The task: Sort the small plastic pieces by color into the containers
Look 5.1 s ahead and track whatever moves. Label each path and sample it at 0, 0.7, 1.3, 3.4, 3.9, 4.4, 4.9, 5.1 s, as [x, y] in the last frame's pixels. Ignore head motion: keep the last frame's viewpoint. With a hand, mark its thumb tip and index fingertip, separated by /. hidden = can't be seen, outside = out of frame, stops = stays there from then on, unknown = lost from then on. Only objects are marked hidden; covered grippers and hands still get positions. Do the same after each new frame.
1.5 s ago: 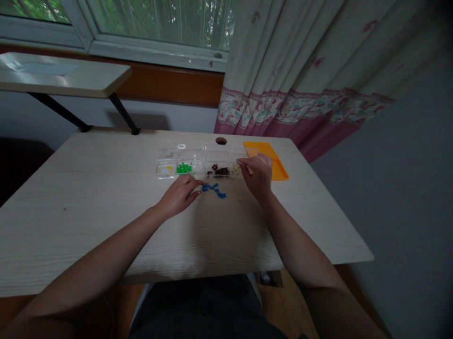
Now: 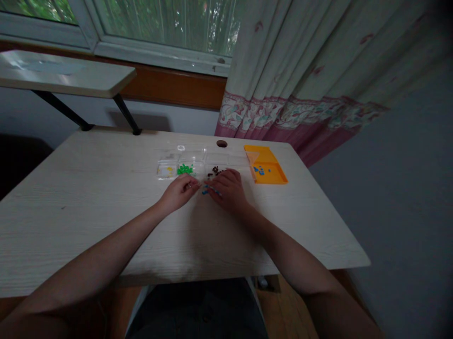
small blue plastic piece: [203, 192] [202, 187] [220, 173] hidden hidden hidden hidden hidden
left hand: [199, 184]/[197, 188] [200, 185]/[198, 192] [202, 194]/[204, 188] [203, 195]/[200, 195] [203, 194]/[201, 195] [202, 190]/[200, 193] [204, 186]/[201, 193] [205, 187]/[201, 195]
right hand: [210, 188]/[207, 183] [204, 189]/[203, 187] [222, 175]/[221, 176] unknown

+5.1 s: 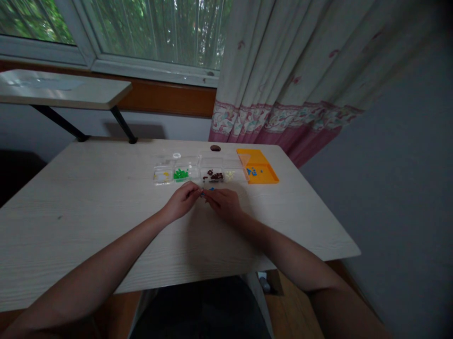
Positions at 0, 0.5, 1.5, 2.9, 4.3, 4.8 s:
small blue plastic piece: [202, 195] [208, 189] [261, 170] hidden hidden hidden
small blue plastic piece: hidden hidden hidden [202, 194] [204, 193] [211, 190]
right hand: [206, 198]/[201, 192] [212, 191]/[208, 189] [263, 168]/[263, 170] [224, 181]/[223, 183] [207, 197]/[205, 196] [214, 191]/[212, 191]

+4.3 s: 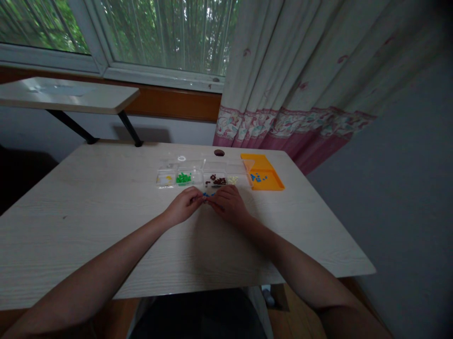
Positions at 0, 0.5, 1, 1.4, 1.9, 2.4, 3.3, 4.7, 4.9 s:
small blue plastic piece: [206, 198] [213, 195] [265, 171] [258, 179] hidden hidden hidden hidden hidden
small blue plastic piece: hidden hidden hidden hidden hidden [206, 199] [206, 197] [261, 172] [258, 176]
right hand: [208, 202]/[207, 201] [216, 196]/[214, 196] [263, 172]/[261, 173] [260, 179]/[260, 181] [238, 182]/[236, 183] [208, 204]/[208, 201] [212, 202]/[207, 202] [263, 172]/[261, 173] [262, 174]/[259, 175]

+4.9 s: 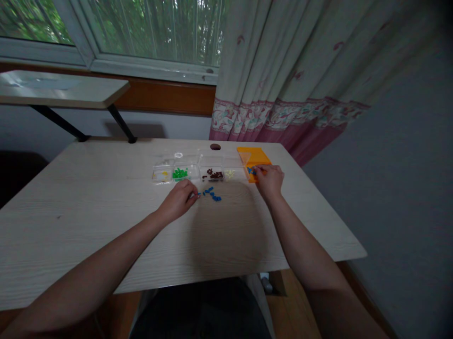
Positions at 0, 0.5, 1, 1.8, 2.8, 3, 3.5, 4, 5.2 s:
small blue plastic piece: [199, 195] [199, 194] [201, 194] [204, 195] [235, 170] [254, 169] hidden hidden hidden
small blue plastic piece: hidden hidden hidden hidden [204, 194] [204, 194] [204, 194] [202, 193] [254, 167]
right hand: [258, 167]/[256, 168] [254, 169]/[253, 169] [229, 178]/[227, 179] [210, 198]/[205, 193] [237, 173]/[235, 173] [256, 169]/[255, 170] [248, 169]/[245, 170] [205, 196]/[201, 190] [260, 164]/[258, 166]

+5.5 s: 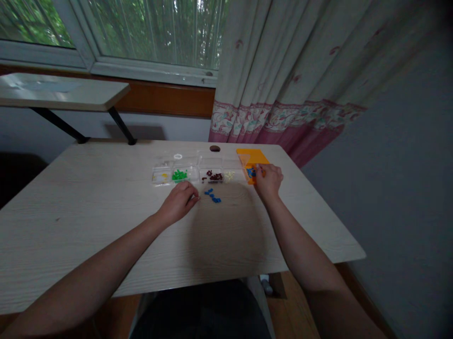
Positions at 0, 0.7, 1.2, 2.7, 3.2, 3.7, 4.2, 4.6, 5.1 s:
small blue plastic piece: hidden [186, 213] hidden [237, 169] [254, 173] hidden hidden hidden hidden
small blue plastic piece: hidden hidden hidden hidden hidden hidden [202, 199] [203, 201] [221, 181]
left hand: [198, 198]/[198, 198] [193, 207]/[193, 205] [196, 203]/[194, 202] [200, 202]/[206, 188] [201, 204]/[204, 198] [201, 202]/[197, 201] [201, 197]/[198, 201] [203, 199]/[202, 204] [204, 208]/[213, 196]
right hand: [259, 167]/[257, 166] [248, 168]/[245, 168] [241, 171]/[237, 170] [237, 172]/[235, 172] [257, 170]/[255, 172] [223, 185]/[217, 182] [204, 204]/[202, 198] [204, 203]/[205, 200] [222, 183]/[221, 182]

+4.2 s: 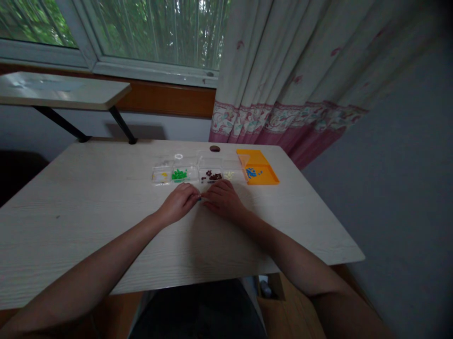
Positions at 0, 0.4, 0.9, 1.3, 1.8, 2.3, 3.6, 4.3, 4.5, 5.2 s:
small blue plastic piece: [201, 199] [202, 200] [221, 180] [243, 168] [255, 172] hidden hidden hidden hidden hidden
small blue plastic piece: hidden hidden hidden hidden [215, 204] [215, 204] [236, 175] hidden hidden hidden
left hand: [200, 196]/[197, 200] [202, 198]/[201, 203] [203, 208]/[212, 196] [206, 214]/[214, 200] [200, 203]/[204, 199] [201, 204]/[204, 196] [201, 204]/[202, 202] [201, 201]/[201, 199] stops
right hand: [203, 204]/[201, 197] [203, 202]/[204, 199] [222, 183]/[220, 182] [244, 169]/[245, 169] [257, 168]/[258, 172] [239, 174]/[239, 177] [238, 175]/[237, 177] [231, 179]/[227, 179] [211, 199]/[205, 193] [215, 199]/[212, 198]

